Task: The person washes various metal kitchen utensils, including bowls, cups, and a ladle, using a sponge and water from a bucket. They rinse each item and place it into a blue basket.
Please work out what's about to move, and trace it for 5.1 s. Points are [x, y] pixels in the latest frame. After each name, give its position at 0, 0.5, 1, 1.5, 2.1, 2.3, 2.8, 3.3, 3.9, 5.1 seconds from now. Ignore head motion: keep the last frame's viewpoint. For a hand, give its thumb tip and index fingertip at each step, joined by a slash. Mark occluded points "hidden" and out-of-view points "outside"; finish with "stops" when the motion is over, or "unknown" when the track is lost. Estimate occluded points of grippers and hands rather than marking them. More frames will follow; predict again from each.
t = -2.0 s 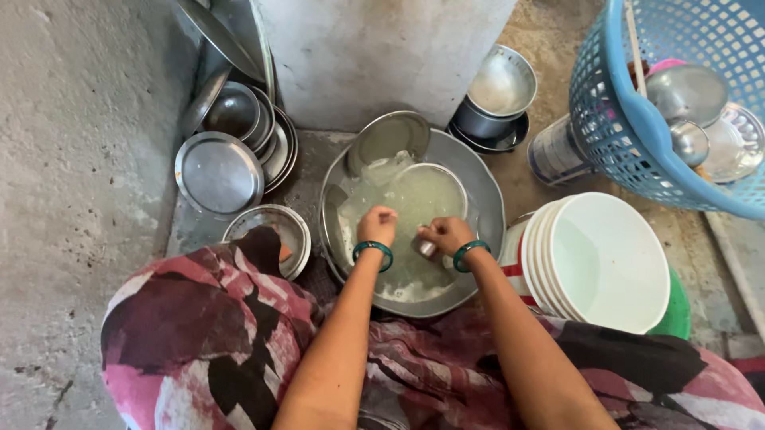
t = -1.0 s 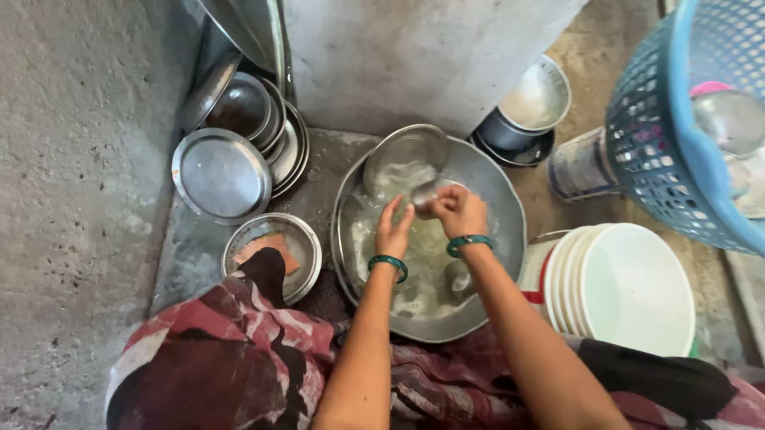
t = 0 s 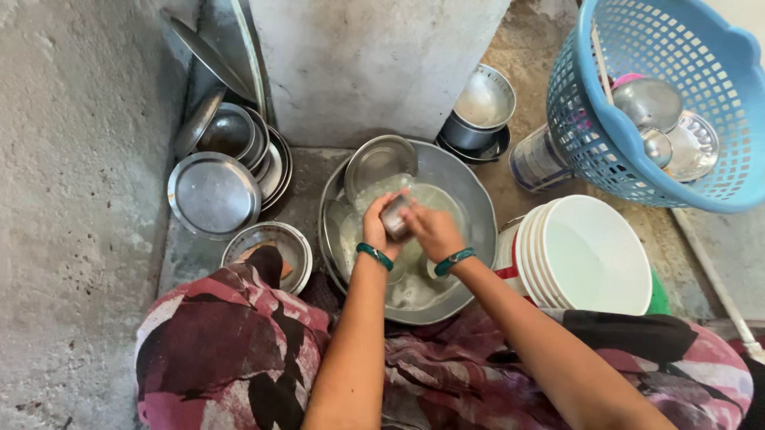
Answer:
small steel cup: [397, 216] [423, 223] [438, 229] [478, 218] [550, 254] [512, 272] [564, 231] [657, 169] [610, 177] hidden
small steel cup: [435, 268] [435, 268] [435, 268] [435, 268] [435, 268] [435, 268] [432, 258] [435, 276] [432, 277] [444, 246]
left hand: [386, 197]/[399, 196] [417, 206]/[413, 215] [428, 224]/[430, 219] [457, 216]/[464, 220] [425, 258]/[427, 260] [410, 260]/[411, 262] [419, 283]/[417, 276] [418, 312]/[411, 292] [417, 279]/[415, 269] [398, 241]/[395, 225]
right hand: [400, 215]/[405, 225] [440, 221]/[441, 210] [436, 237]/[429, 226] [485, 233]/[513, 201] [557, 240]/[568, 251] [516, 257]/[524, 270] [599, 225]/[575, 208] [659, 171]/[703, 149] [579, 241]/[569, 243] [433, 255]/[431, 246]

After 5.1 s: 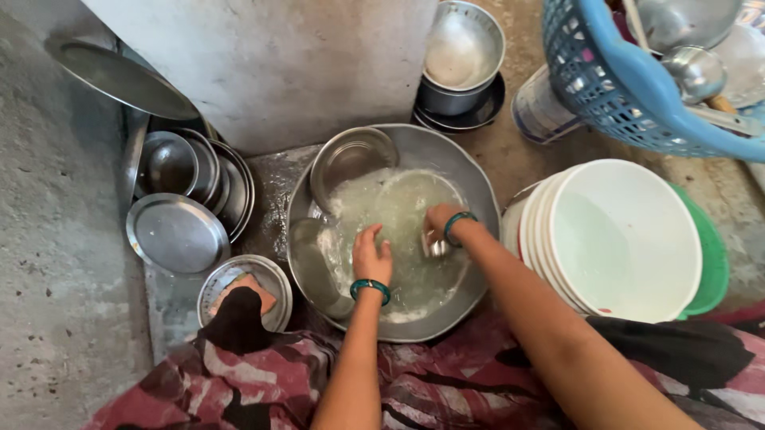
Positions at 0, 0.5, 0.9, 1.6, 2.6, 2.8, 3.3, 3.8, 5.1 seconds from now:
small steel cup: [436, 244] [377, 228] [381, 266] [387, 253] [401, 233] [416, 233] [457, 263] [609, 191] [594, 206]
left hand: [384, 243]/[377, 226] [369, 213]/[373, 204] [363, 218]/[381, 223] [378, 221]/[384, 223] [400, 223]/[406, 211] [393, 215]/[401, 206] [415, 209]/[429, 210] [421, 216]/[416, 215] [410, 240]/[410, 240]
right hand: [431, 244]/[428, 233] [387, 217]/[386, 217] [394, 286]/[388, 273] [397, 221]/[395, 233] [404, 247]/[396, 207] [414, 213]/[405, 186] [461, 199]/[444, 205] [622, 156]/[614, 174] [610, 195]/[594, 193]

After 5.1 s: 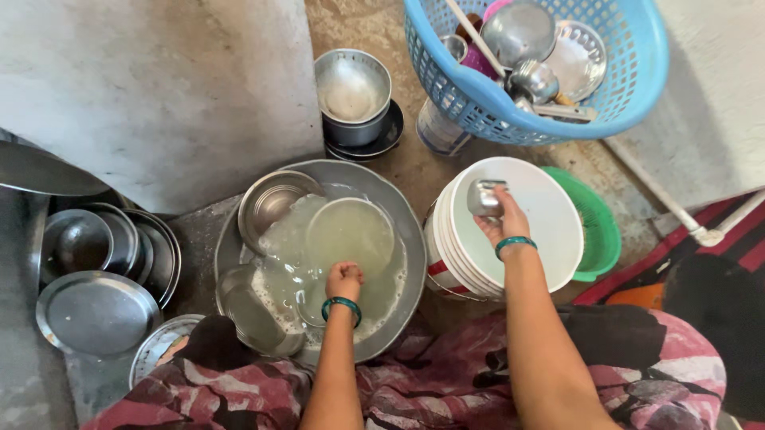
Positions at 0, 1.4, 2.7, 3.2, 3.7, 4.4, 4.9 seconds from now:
small steel bowl: hidden hidden [347, 251] [339, 258] [318, 258] [298, 271] [301, 270]
left hand: [353, 265]/[354, 265] [320, 296]/[301, 287] [326, 245]/[324, 236] [317, 246]/[320, 240] [298, 245]/[305, 238] [283, 246]/[300, 245] [288, 262]/[301, 261]
right hand: [502, 186]/[494, 188] [552, 109]/[558, 111] [352, 297]/[326, 260] [351, 295]/[345, 289] [335, 283]/[337, 283] [309, 270]/[303, 263] [360, 229]/[346, 233]

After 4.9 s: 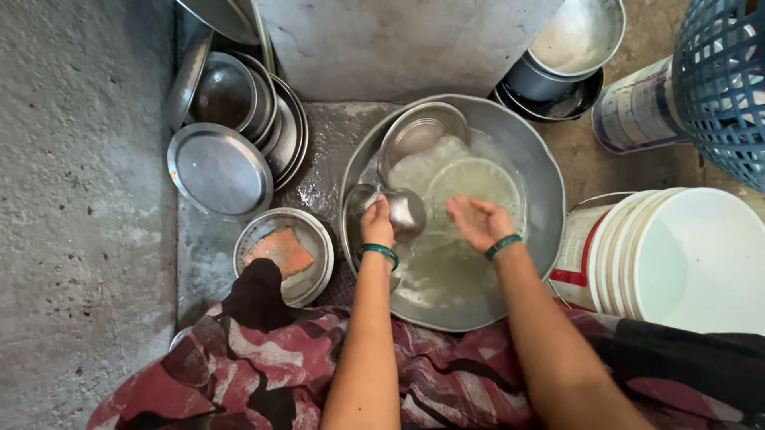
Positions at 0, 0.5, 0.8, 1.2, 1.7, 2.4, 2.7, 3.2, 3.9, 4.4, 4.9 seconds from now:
small steel bowl: [398, 215] [415, 192] [460, 196] [700, 232] [713, 234] [733, 238] outside outside stops
deep ridged steel plate: [473, 201] [473, 201] [473, 201] [473, 201] [473, 201] [473, 201] [473, 201] [465, 211] [444, 212] [446, 204] [432, 208]
left hand: [381, 197]/[391, 200] [408, 194]/[415, 196] [422, 190]/[432, 192] [453, 223]/[449, 218] [445, 227]/[445, 230] [453, 234]/[453, 235] [456, 232]/[456, 234] [423, 230]/[408, 216] [398, 242]/[397, 233] [388, 230]/[394, 232] [370, 198]/[377, 197]
right hand: [474, 199]/[458, 196] [419, 187]/[413, 168] [501, 165]/[487, 187] outside/[745, 227] [579, 251]/[578, 252] outside outside [642, 207]/[644, 199] [427, 223]/[436, 213] [447, 250]/[446, 242] [497, 197]/[495, 201]

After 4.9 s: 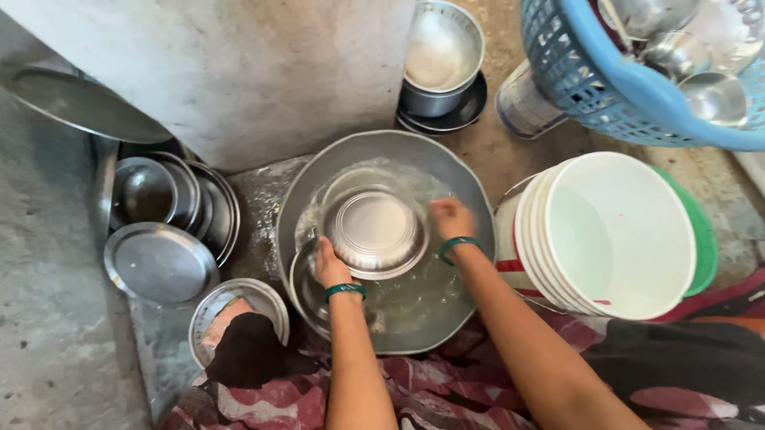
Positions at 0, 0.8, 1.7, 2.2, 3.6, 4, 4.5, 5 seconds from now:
deep ridged steel plate: [375, 232] [416, 236] [472, 285] [519, 259] [565, 236] [614, 225] outside hidden
left hand: [320, 239]/[329, 236] [370, 217]/[384, 238] [479, 274]/[458, 267] [505, 280]/[483, 253] [420, 250]/[416, 248] [423, 248]/[418, 245] [409, 250]/[404, 247] [397, 247]/[392, 247]
right hand: [438, 202]/[439, 206] [408, 174]/[398, 163] [465, 209]/[473, 211] [573, 166]/[577, 202] [508, 218]/[510, 214] [652, 205]/[650, 191] outside outside

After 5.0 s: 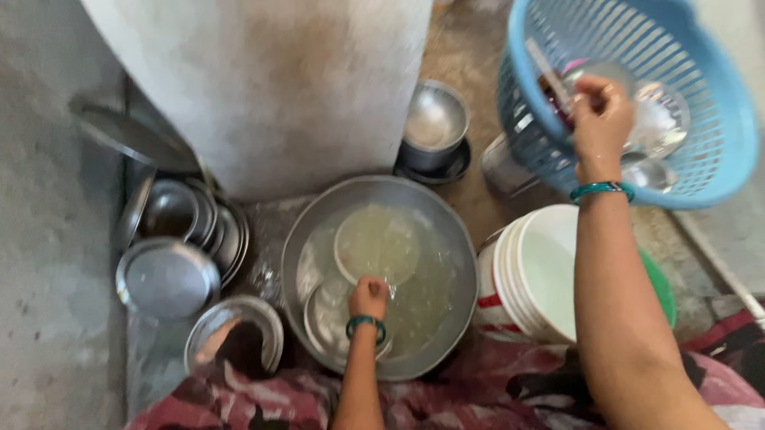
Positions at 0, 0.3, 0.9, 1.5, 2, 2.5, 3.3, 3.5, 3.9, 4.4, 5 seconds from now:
deep ridged steel plate: [377, 245] [377, 245] [382, 262] [379, 274] [363, 267] [361, 282] [411, 263] [431, 318] [459, 327] [472, 340] [598, 268]
left hand: [383, 286]/[379, 287] [361, 294]/[355, 291] [365, 300]/[353, 297] [354, 296]/[352, 300] [344, 256]/[333, 257] [333, 270]/[339, 278] [383, 251]/[379, 265] [432, 292]/[417, 281] [464, 310]/[442, 297] [477, 318]/[463, 299] [426, 284]/[415, 269]
right hand: [583, 101]/[581, 88] [420, 202]/[418, 190] [381, 298]/[389, 294] [382, 298]/[382, 283] [369, 280]/[375, 272] [431, 258]/[430, 257] [430, 193]/[428, 216] [404, 270]/[426, 262] [450, 256]/[467, 264] [452, 275]/[467, 272] [615, 217]/[637, 238]

